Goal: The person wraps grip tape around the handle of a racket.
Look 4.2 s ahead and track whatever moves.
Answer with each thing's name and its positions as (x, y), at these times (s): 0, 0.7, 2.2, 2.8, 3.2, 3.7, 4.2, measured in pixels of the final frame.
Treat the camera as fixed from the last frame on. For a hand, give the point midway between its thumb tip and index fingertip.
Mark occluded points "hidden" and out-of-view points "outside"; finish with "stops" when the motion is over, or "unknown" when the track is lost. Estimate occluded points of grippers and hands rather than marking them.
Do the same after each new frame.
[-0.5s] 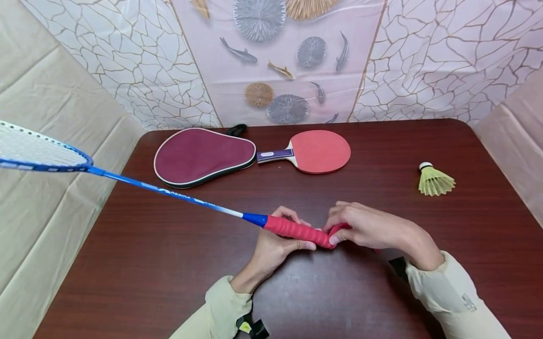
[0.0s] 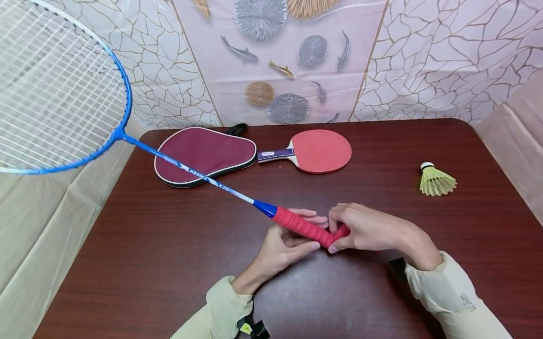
blue and white badminton racket: (178, 165) (170, 173) (186, 156) (170, 175) (176, 174) stops

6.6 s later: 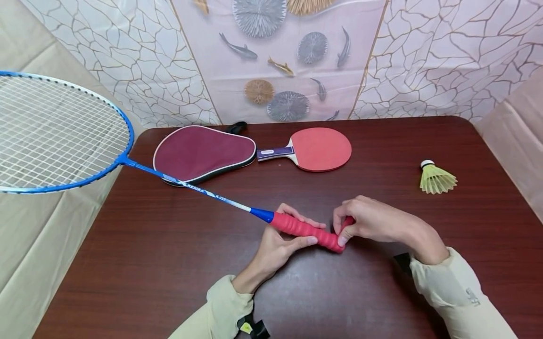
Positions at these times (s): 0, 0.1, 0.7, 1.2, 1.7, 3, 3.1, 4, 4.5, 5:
blue and white badminton racket: (176, 181) (177, 182) (178, 180) (183, 171) (184, 163) (178, 168) (173, 169) (173, 174) (178, 166) (180, 175)
red grip tape: (308, 232) (308, 232) (309, 231) (308, 229) (308, 226) (302, 223) (301, 222) (303, 225) (307, 225) (308, 230)

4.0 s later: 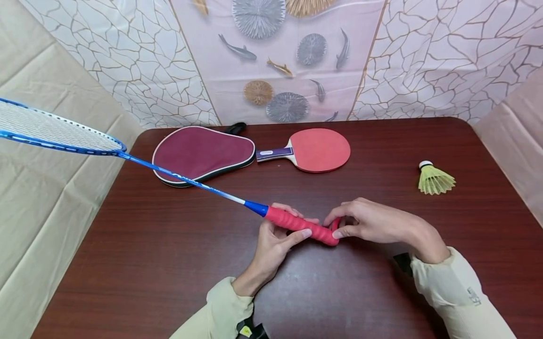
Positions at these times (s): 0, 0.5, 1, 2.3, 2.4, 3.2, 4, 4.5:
blue and white badminton racket: (172, 174) (177, 166) (179, 176) (185, 176) (185, 176) (171, 197) (235, 220) (242, 226)
red grip tape: (302, 226) (306, 226) (307, 231) (310, 239) (311, 240) (304, 219) (350, 220) (353, 222)
left hand: (307, 222) (312, 223) (312, 227) (315, 237) (316, 239) (316, 215) (277, 222) (278, 223)
right hand: (334, 233) (337, 239) (339, 243) (345, 251) (346, 253) (323, 226) (366, 224) (367, 225)

